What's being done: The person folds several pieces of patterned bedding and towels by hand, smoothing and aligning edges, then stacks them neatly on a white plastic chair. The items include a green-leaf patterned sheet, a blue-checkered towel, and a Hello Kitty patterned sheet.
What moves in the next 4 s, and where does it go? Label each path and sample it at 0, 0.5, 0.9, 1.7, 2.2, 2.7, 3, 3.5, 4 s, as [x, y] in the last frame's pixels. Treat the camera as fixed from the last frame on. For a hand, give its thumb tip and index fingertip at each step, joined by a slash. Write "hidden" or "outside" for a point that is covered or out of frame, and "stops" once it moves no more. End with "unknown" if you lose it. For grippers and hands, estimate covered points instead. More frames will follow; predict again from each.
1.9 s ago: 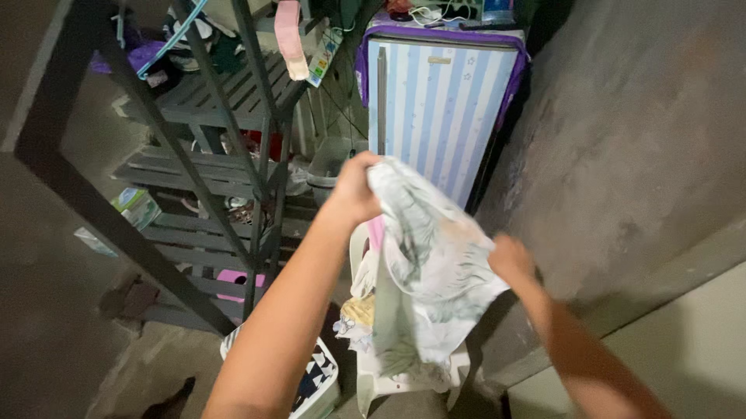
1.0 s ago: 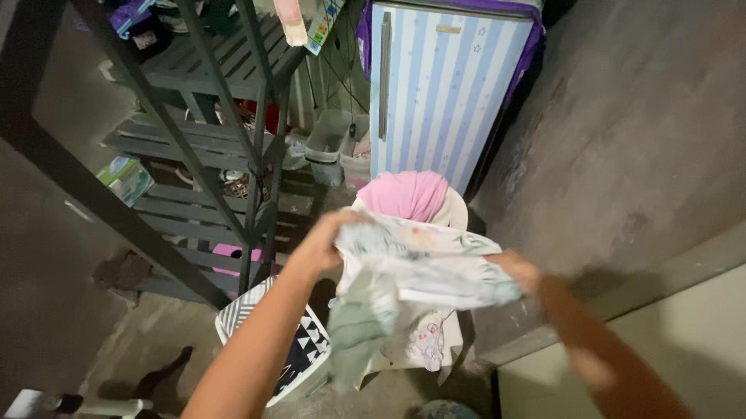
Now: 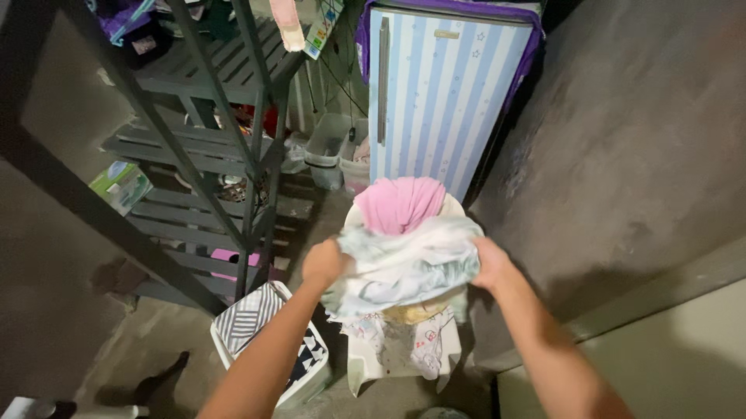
white cloth with green leaf pattern: [408, 265] [421, 254] [422, 271] [425, 264] [426, 228] [401, 264] [438, 231] [439, 245] [451, 185]
left hand: [347, 257]/[336, 248] [356, 207]/[371, 209] [360, 278]/[357, 274] [357, 284]/[352, 283] [393, 192]/[415, 182] [364, 182]/[384, 172] [347, 244]/[347, 235] [355, 208]/[364, 206] [360, 142]/[331, 115]
right hand: [457, 236]/[437, 233] [496, 245]/[486, 252] [481, 218]/[463, 219] [492, 218]/[473, 215] [444, 260]/[429, 260] [474, 300]/[469, 293] [506, 242]/[501, 225] [560, 183]/[542, 197] [560, 171]/[569, 163]

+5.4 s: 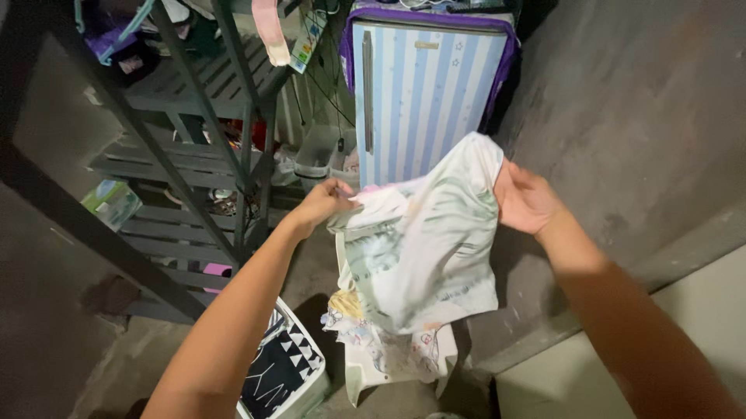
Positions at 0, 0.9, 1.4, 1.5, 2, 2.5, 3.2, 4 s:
white cloth with green leaf pattern: [431, 244] [438, 268] [370, 232] [360, 234] [356, 262] [370, 240] [425, 275] [423, 289]
left hand: [359, 204]/[351, 192] [433, 127]/[429, 119] [397, 122]/[402, 119] [380, 118]/[384, 117] [233, 95]/[243, 89] [217, 149]/[216, 153] [442, 218]/[438, 207] [441, 204]/[443, 204]
right hand: [509, 163]/[470, 155] [471, 218]/[462, 222] [383, 250]/[388, 210] [374, 255]/[372, 228] [446, 278]/[447, 273] [533, 217]/[533, 213] [448, 209]/[451, 192] [460, 196]/[458, 191]

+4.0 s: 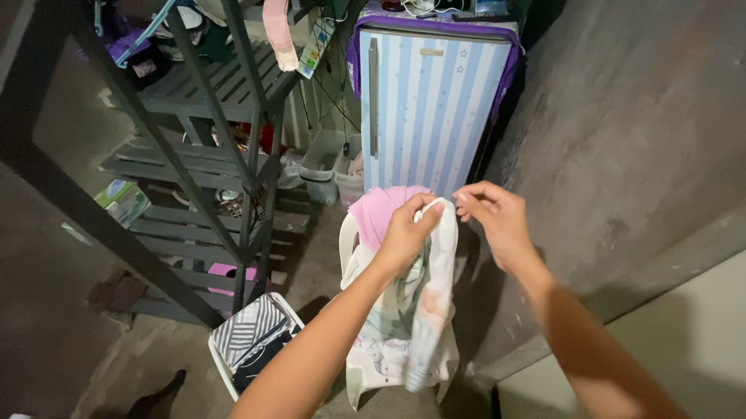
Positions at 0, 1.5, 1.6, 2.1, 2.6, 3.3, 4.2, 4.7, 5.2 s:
white cloth with green leaf pattern: [422, 291] [414, 261] [419, 251] [406, 198] [423, 314] [442, 274] [394, 227] [398, 240] [382, 248]
left hand: [440, 207]/[443, 207] [301, 189]/[307, 172] [277, 198]/[288, 184] [212, 150]/[211, 152] [269, 266]/[272, 266] [279, 140]/[275, 134] [428, 160]/[407, 159] [409, 132]/[410, 120] [388, 109]/[388, 100]
right hand: [460, 200]/[458, 195] [565, 164]/[563, 159] [582, 160]/[583, 157] [612, 152]/[632, 137] [567, 251]/[565, 250] [651, 121]/[643, 122] [422, 151]/[427, 153] [422, 178]/[417, 172] [403, 225]/[403, 223]

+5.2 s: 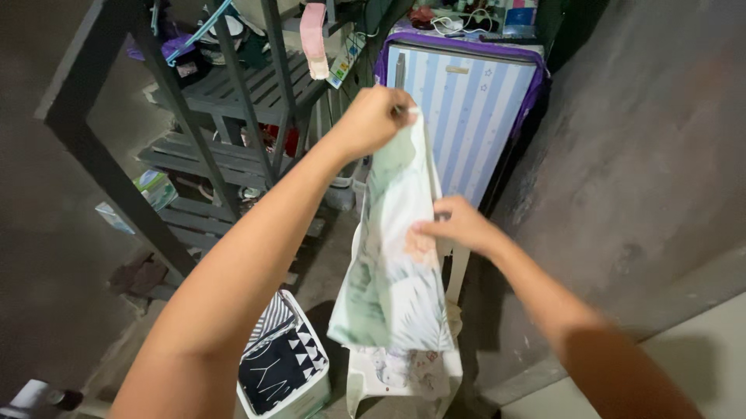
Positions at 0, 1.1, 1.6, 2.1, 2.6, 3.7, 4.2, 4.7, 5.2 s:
white cloth with green leaf pattern: [396, 250] [361, 216] [434, 286] [437, 293] [427, 283] [438, 260] [431, 253] [425, 195] [435, 271]
left hand: [413, 118]/[414, 110] [287, 100]/[295, 97] [450, 254]/[443, 235] [438, 244]/[447, 235] [417, 224]/[426, 217] [302, 230]/[344, 218] [312, 213]/[314, 207] [316, 247]/[332, 243] [315, 207]/[318, 195]
right hand: [418, 230]/[418, 228] [453, 276]/[457, 268] [456, 245]/[450, 237] [469, 249]/[463, 241] [464, 230]/[463, 225] [572, 217]/[560, 214] [557, 230]/[556, 231] [545, 261]/[534, 252] [564, 228]/[560, 216]

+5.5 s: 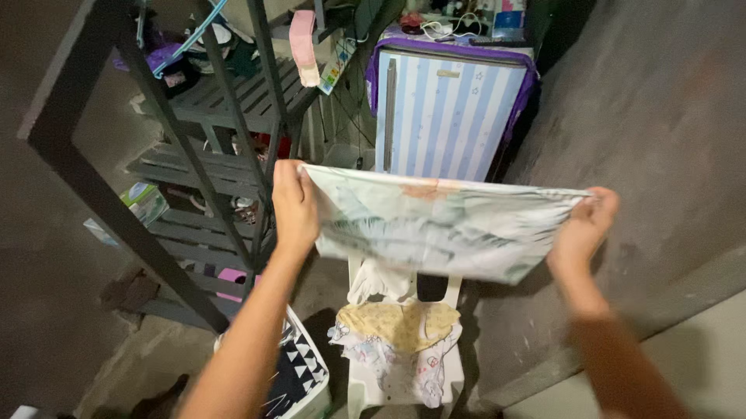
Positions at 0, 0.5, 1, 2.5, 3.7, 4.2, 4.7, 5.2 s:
white cloth with green leaf pattern: [434, 223] [447, 258] [418, 200] [412, 196] [404, 337] [410, 320] stops
left hand: [303, 171]/[303, 170] [304, 151]/[306, 144] [419, 187]/[429, 186] [367, 257]/[373, 257] [382, 387]/[389, 373] [387, 320]/[381, 309] [385, 315]/[372, 307] [404, 318]/[393, 301]
right hand: [588, 197]/[588, 192] [590, 166]/[572, 168] [443, 204]/[449, 185] [470, 257]/[467, 255] [451, 389]/[445, 380] [435, 302]/[435, 300] [431, 288]/[439, 279] [418, 315]/[420, 298]

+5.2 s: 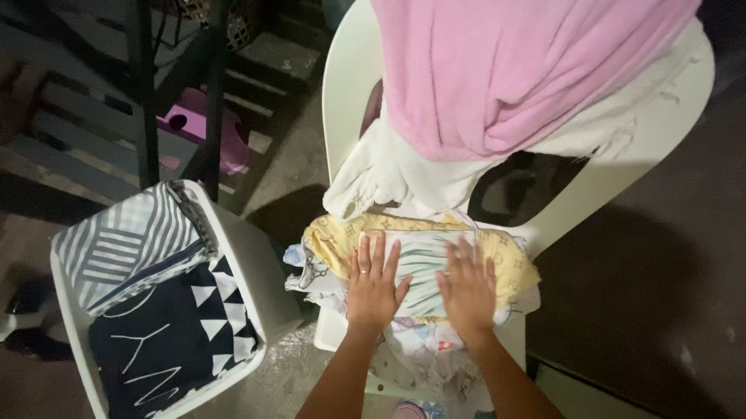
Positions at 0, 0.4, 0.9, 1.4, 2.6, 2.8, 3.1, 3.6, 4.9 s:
white cloth with green leaf pattern: [422, 272] [420, 275] [451, 302] [428, 283] [431, 287] [430, 289] [433, 292] [430, 287] [429, 298]
left hand: [409, 277]/[394, 241] [380, 300]/[349, 276] [381, 323]/[388, 289] [404, 294]/[373, 243] [386, 307]/[390, 260] [385, 310]/[389, 260] [380, 308]/[385, 260] [389, 309]/[391, 255] [404, 323]/[391, 293]
right hand: [435, 274]/[446, 243] [425, 284]/[466, 250] [493, 307]/[493, 279] [479, 260]/[504, 236] [417, 284]/[433, 249] [460, 279]/[482, 253] [388, 295]/[399, 259] [440, 299]/[466, 260] [460, 280]/[477, 255]

